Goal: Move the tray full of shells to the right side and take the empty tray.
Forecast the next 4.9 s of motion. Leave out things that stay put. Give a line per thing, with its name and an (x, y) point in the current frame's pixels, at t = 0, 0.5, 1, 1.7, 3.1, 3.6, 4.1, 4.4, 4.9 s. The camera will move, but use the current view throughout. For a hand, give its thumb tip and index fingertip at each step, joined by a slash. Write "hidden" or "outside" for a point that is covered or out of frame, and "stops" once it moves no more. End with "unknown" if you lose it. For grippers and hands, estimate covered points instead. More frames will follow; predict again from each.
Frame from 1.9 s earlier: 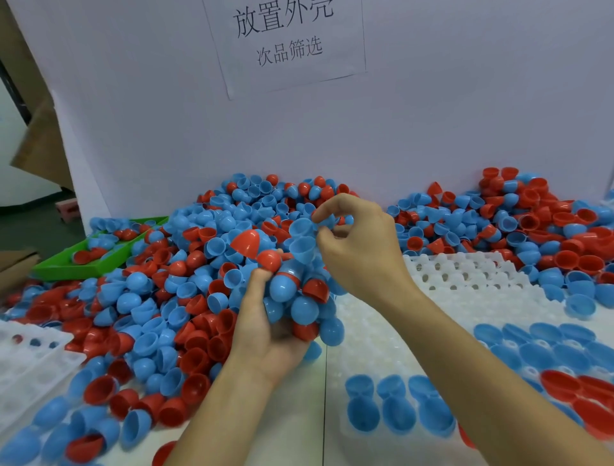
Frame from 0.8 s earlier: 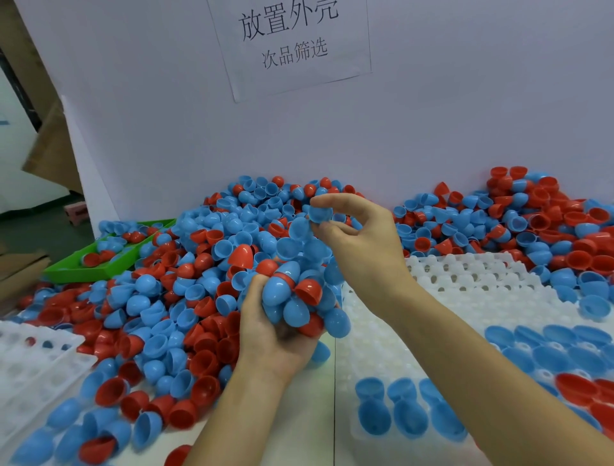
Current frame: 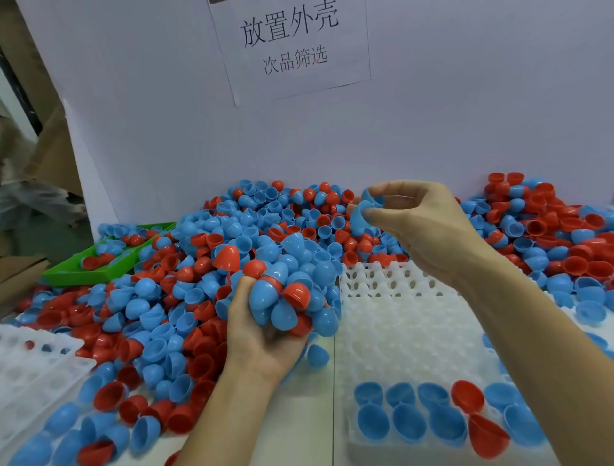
bunch of blue and red shells: (290, 286) (288, 284) (294, 287) (302, 289) (309, 300) (306, 296) (311, 300) (309, 299) (304, 314)
blue hinged egg shell: (366, 212) (412, 243) (481, 340) (477, 357) stops
blue hinged egg shell: hidden hidden hidden hidden (357, 239) (444, 322) (446, 355) stops
red hinged egg shell: (240, 263) (240, 262) (249, 262) (257, 262) (267, 264) (267, 264) (271, 265) (267, 264) (274, 256)
red hinged egg shell: (296, 296) (294, 295) (299, 299) (313, 304) (321, 315) (320, 315) (324, 318) (325, 313) (336, 361)
left hand: (264, 267)/(291, 268) (267, 264)/(286, 267) (269, 267)/(290, 272) (280, 267)/(306, 272) (290, 268)/(309, 262) (289, 271)/(308, 266) (295, 271)/(315, 263) (293, 267)/(313, 263) (300, 267)/(317, 282)
right hand: (359, 211)/(365, 191) (403, 242)/(408, 236) (464, 339)/(469, 336) (443, 270)/(418, 274) (356, 242)/(352, 238) (436, 321)/(437, 315) (440, 353)/(428, 340) (421, 296)/(410, 297) (252, 268)/(244, 221)

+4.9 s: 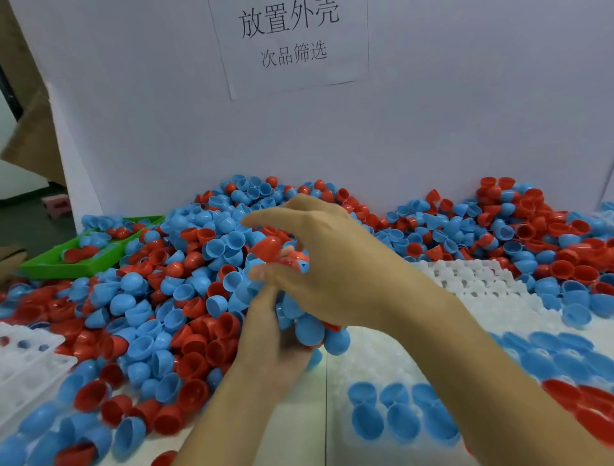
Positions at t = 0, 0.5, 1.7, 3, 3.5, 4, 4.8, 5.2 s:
bunch of blue and red shells: (299, 312) (311, 298) (296, 295) (286, 294) (289, 294) (287, 293) (295, 297) (295, 298)
red hinged egg shell: (272, 252) (300, 235) (387, 244) (412, 356) stops
red hinged egg shell: (331, 360) (346, 421) stops
blue hinged egg shell: hidden hidden hidden hidden hidden (359, 348) (416, 291) (425, 288)
left hand: (296, 264)/(314, 280) (292, 257)/(316, 265) (293, 274)/(305, 273) (287, 271)/(298, 271) (291, 273)/(299, 273) (286, 271)/(295, 269) (292, 277)/(298, 273) (292, 278)/(302, 270)
right hand: (248, 263)/(241, 215) (297, 216)/(314, 214) (375, 241)/(372, 237) (351, 383)/(346, 386) unknown

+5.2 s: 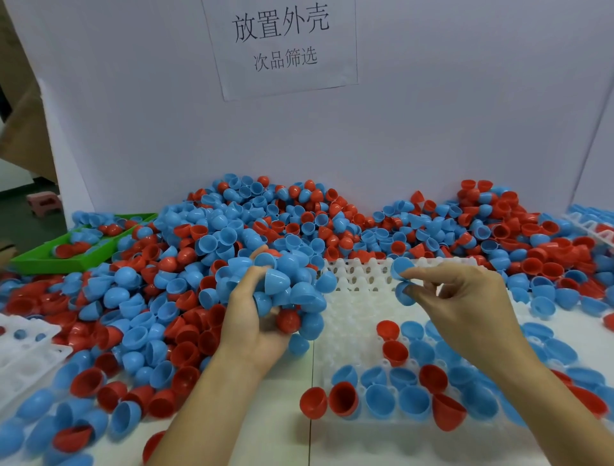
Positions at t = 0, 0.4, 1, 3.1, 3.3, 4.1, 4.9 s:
bunch of blue and red shells: (283, 288) (283, 288) (283, 288) hidden (270, 283) stops
red hinged egg shell: (329, 401) (329, 401) (329, 401) (326, 405) (328, 401) (328, 396) (313, 385)
blue hinged egg shell: (404, 281) (409, 273) (417, 272) hidden hidden hidden hidden
right hand: (404, 287)/(398, 270) (418, 280)/(407, 263) (427, 255)/(414, 266) (328, 394)/(310, 388) (333, 378)/(307, 387) (333, 372)/(305, 383) (299, 388)/(285, 363)

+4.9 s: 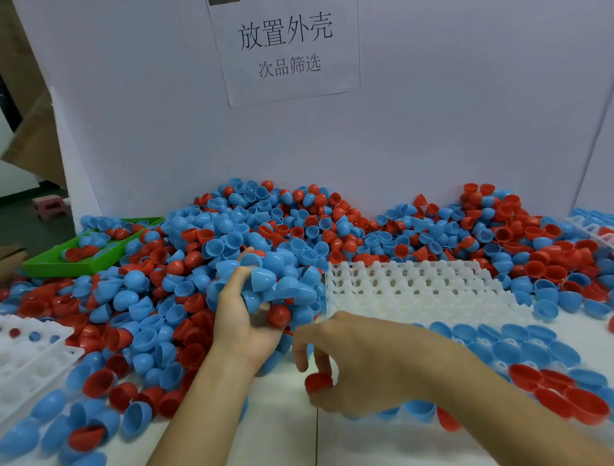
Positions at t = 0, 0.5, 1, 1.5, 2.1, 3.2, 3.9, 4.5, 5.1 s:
red hinged egg shell: (320, 386) (365, 285) (381, 274) (374, 283) (343, 346) (349, 345) stops
left hand: (267, 268)/(281, 260) (267, 268)/(278, 265) (272, 271)/(283, 264) (272, 271)/(282, 262) (266, 266)/(271, 252) (283, 270)/(288, 252) (281, 270)/(281, 255) (279, 272)/(276, 249) (280, 270)/(276, 253)
right hand: (307, 389)/(293, 365) (353, 269)/(343, 281) (385, 262)/(372, 267) (363, 286)/(363, 278) (345, 339)/(345, 323) (320, 309)/(327, 288) (328, 297)/(318, 282) (318, 309)/(314, 287) (329, 313)/(326, 277)

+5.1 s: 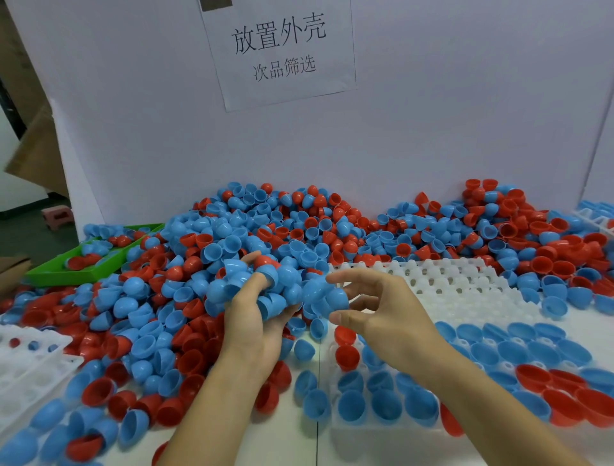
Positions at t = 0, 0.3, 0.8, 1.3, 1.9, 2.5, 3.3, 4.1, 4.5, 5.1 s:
bunch of blue and red shells: (261, 288) (267, 291) (270, 301) (268, 300) (264, 302) (260, 303) (256, 302) (254, 299) (258, 299) (263, 299)
blue hinged egg shell: hidden hidden hidden (306, 292) (303, 311) (293, 319) (322, 297) (465, 190) (498, 250) (528, 304)
left hand: (277, 273)/(272, 256) (292, 283)/(290, 273) (277, 276)/(292, 278) (275, 277)/(283, 274) (271, 275)/(292, 275) (270, 277)/(291, 277) (259, 273)/(270, 275) (257, 274)/(267, 276) unknown
right hand: (327, 315)/(323, 279) (321, 318)/(313, 290) (316, 342)/(285, 322) (321, 311)/(307, 280) (315, 296)/(302, 296) (311, 320)/(299, 307) (333, 274)/(314, 298) (465, 196)/(459, 187) unknown

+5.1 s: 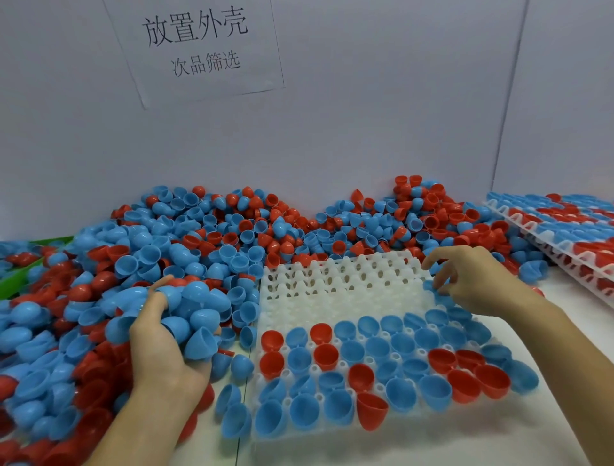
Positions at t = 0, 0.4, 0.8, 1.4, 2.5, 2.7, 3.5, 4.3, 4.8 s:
blue hinged egg shell: (201, 343) (200, 343) (205, 340) (198, 345) (245, 278) (257, 283) (260, 289) (418, 278) (416, 292)
left hand: (176, 288)/(189, 284) (177, 284)/(182, 284) (178, 282)/(184, 280) (182, 285)/(221, 291) (181, 288)/(187, 280) (184, 289)/(188, 278) (185, 289)/(188, 276) (189, 288)/(195, 279) unknown
right hand: (448, 295)/(418, 269) (450, 283)/(420, 268) (346, 260)/(320, 259) (199, 375)/(187, 359) (254, 272)/(242, 271) (265, 271)/(253, 272) (263, 300)/(270, 275) (422, 280)/(397, 247) (422, 298)/(384, 258)

